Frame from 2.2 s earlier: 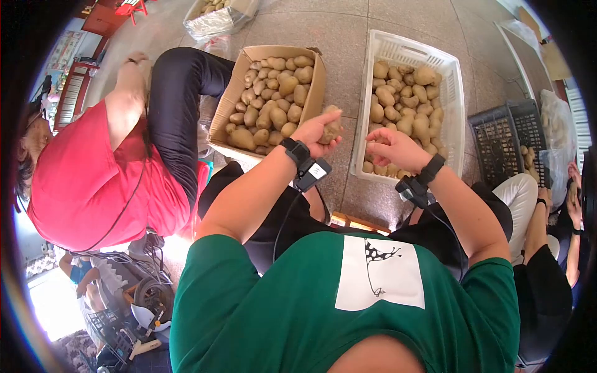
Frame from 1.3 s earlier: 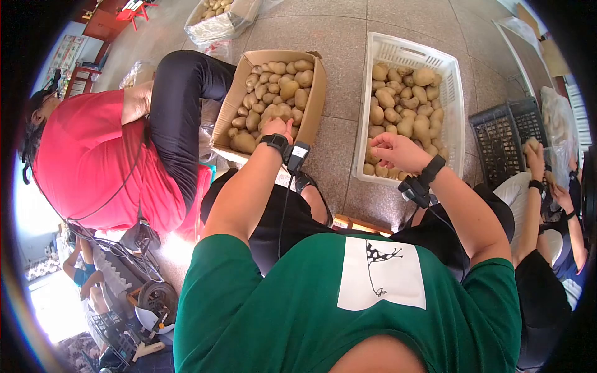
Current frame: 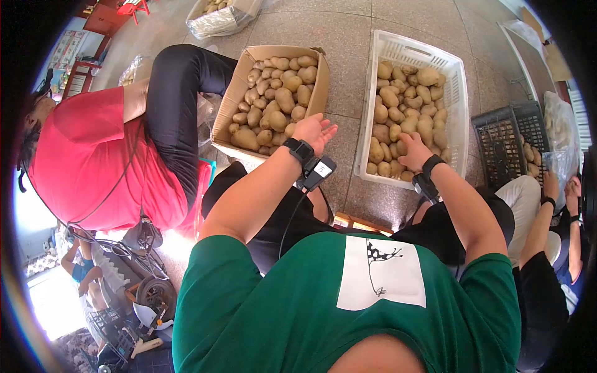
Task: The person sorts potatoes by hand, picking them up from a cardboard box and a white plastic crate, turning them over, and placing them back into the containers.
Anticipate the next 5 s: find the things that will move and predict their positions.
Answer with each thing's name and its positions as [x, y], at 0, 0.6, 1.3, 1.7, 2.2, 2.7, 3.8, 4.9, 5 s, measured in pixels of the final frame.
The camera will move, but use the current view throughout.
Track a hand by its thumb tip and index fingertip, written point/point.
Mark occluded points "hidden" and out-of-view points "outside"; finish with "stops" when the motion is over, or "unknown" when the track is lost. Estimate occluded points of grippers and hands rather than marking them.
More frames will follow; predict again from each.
small tan potato: [402, 147] [396, 151] [339, 139] [314, 132] hidden hidden hidden hidden hidden
left hand: [320, 116]/[320, 119] [327, 117]/[328, 120] [346, 121]/[348, 127] [319, 123]/[312, 118] [285, 131]/[284, 125] [277, 127]/[280, 123] [319, 121]/[317, 112] stops
right hand: [401, 160]/[402, 136] [395, 162]/[397, 147] [369, 142]/[363, 134] [374, 149]/[370, 144] [377, 155]/[374, 149] [384, 151]/[383, 147] [444, 134]/[451, 128] [435, 137]/[437, 126] [432, 141]/[437, 129]

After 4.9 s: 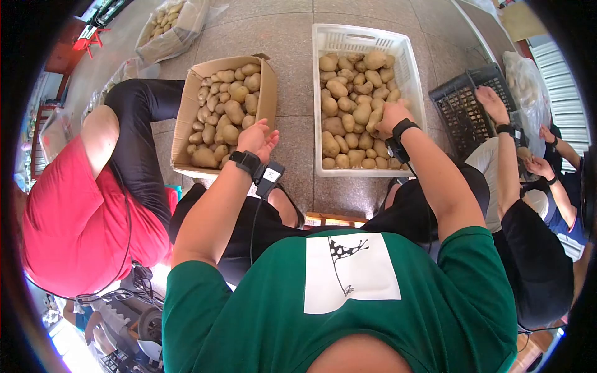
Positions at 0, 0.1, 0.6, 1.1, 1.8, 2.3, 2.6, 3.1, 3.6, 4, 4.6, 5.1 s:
small round potato: hidden hidden [372, 122] [295, 147] [255, 138] hidden hidden hidden hidden hidden hidden hidden
left hand: [266, 130]/[265, 121] [266, 129]/[265, 121] [272, 127]/[271, 121] [298, 121]/[307, 129] [252, 125]/[252, 127] [219, 140]/[211, 139] [221, 138]/[217, 138] [242, 128]/[241, 121] [249, 119]/[252, 119] [270, 114]/[269, 113] [309, 97]/[309, 96] [314, 120]/[316, 120]
right hand: [387, 123]/[388, 111] [385, 127]/[389, 114] [370, 135]/[371, 130] [320, 138]/[314, 133] [325, 147]/[322, 140] [329, 149]/[326, 141] [329, 147]/[327, 140] [335, 142]/[336, 133] [351, 131]/[354, 115] [355, 141]/[355, 124] [377, 129]/[378, 112] [374, 128]/[381, 114]

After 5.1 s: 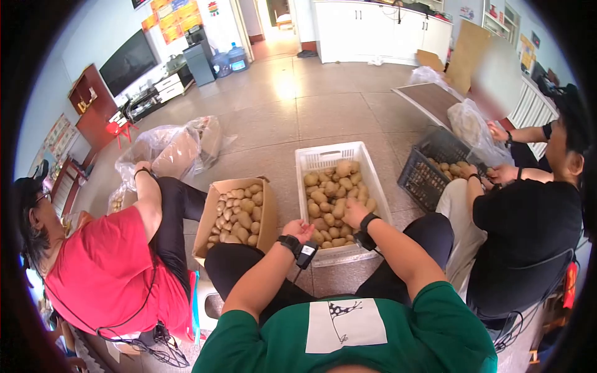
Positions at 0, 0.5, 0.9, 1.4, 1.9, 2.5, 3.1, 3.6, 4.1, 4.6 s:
left hand: [301, 220]/[302, 221] [302, 222]/[305, 224] [310, 219]/[314, 220] [312, 220]/[315, 221] [310, 212]/[316, 214] [261, 227]/[262, 227] [248, 238]/[251, 238] [247, 242]/[243, 244] [263, 220]/[266, 221] [302, 212]/[304, 213]
right hand: [343, 217]/[347, 206] [353, 225]/[359, 213] [359, 229]/[362, 217] [350, 224]/[352, 224] [315, 221]/[315, 216] [330, 226]/[331, 223] [333, 231]/[335, 228] [332, 232]/[333, 228] [334, 232]/[336, 229] [338, 236]/[338, 228]

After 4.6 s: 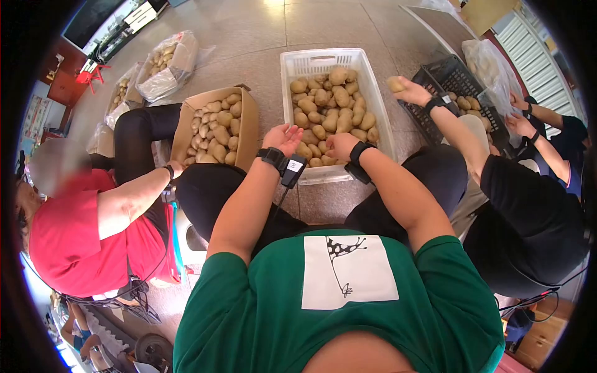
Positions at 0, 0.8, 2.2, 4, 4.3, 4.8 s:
left hand: [286, 124]/[289, 126] [294, 121]/[297, 123] [286, 128]/[290, 130] [235, 138]/[240, 138] [248, 133]/[254, 133] [277, 126]/[281, 126]
right hand: [330, 154]/[329, 145] [343, 119]/[343, 111] [332, 142]/[335, 134] [309, 155]/[311, 147] [316, 153]/[320, 147] [310, 162]/[311, 151]

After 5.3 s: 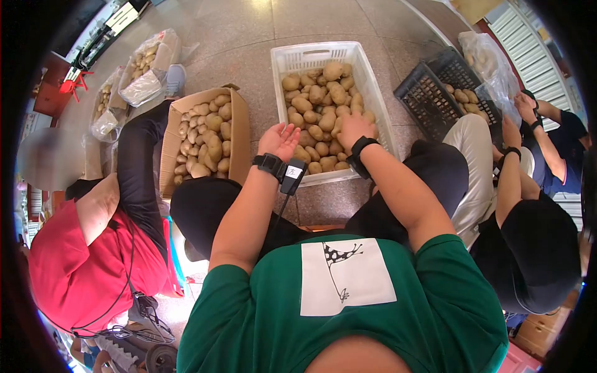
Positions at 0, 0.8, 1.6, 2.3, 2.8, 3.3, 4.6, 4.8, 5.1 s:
large oval potato: [353, 125] [342, 131] [271, 151] [216, 167] [211, 167] [195, 161] [194, 169] stops
left hand: [281, 124]/[285, 125] [274, 131]/[277, 132] [260, 127]/[278, 129] [201, 160]/[210, 161] [195, 161]/[205, 162] [189, 162]/[197, 157] [278, 133]/[286, 134] stops
right hand: [345, 128]/[345, 120] [340, 146]/[341, 126] [281, 167]/[272, 138] [294, 166]/[288, 150] [294, 165]/[289, 149] [297, 170]/[295, 156] [333, 150]/[336, 132] [336, 142]/[342, 122] [334, 138]/[341, 119]

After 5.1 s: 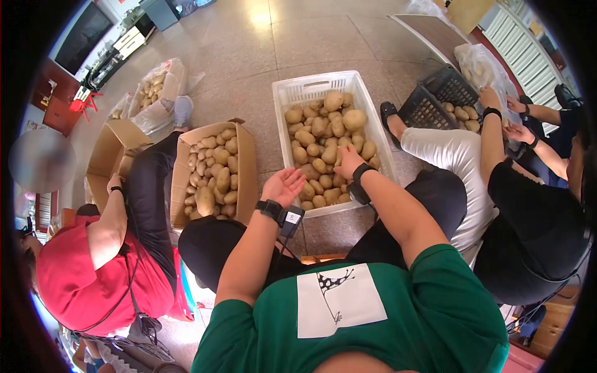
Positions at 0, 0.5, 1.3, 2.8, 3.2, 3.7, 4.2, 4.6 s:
small yellowish potato: hidden [343, 146] [303, 178] hidden hidden hidden hidden hidden
left hand: [285, 170]/[294, 169] [285, 170]/[294, 170] [286, 168]/[294, 167] [209, 202]/[212, 203] [194, 197]/[197, 197] [205, 205]/[212, 201] [210, 191]/[211, 187] [238, 171]/[241, 170]
right hand: [336, 170]/[343, 150] [339, 173]/[335, 159] [305, 186]/[298, 175] [295, 205]/[292, 197] [298, 205]/[295, 197] [302, 207]/[299, 199] [307, 207]/[307, 201] [315, 203]/[312, 195]

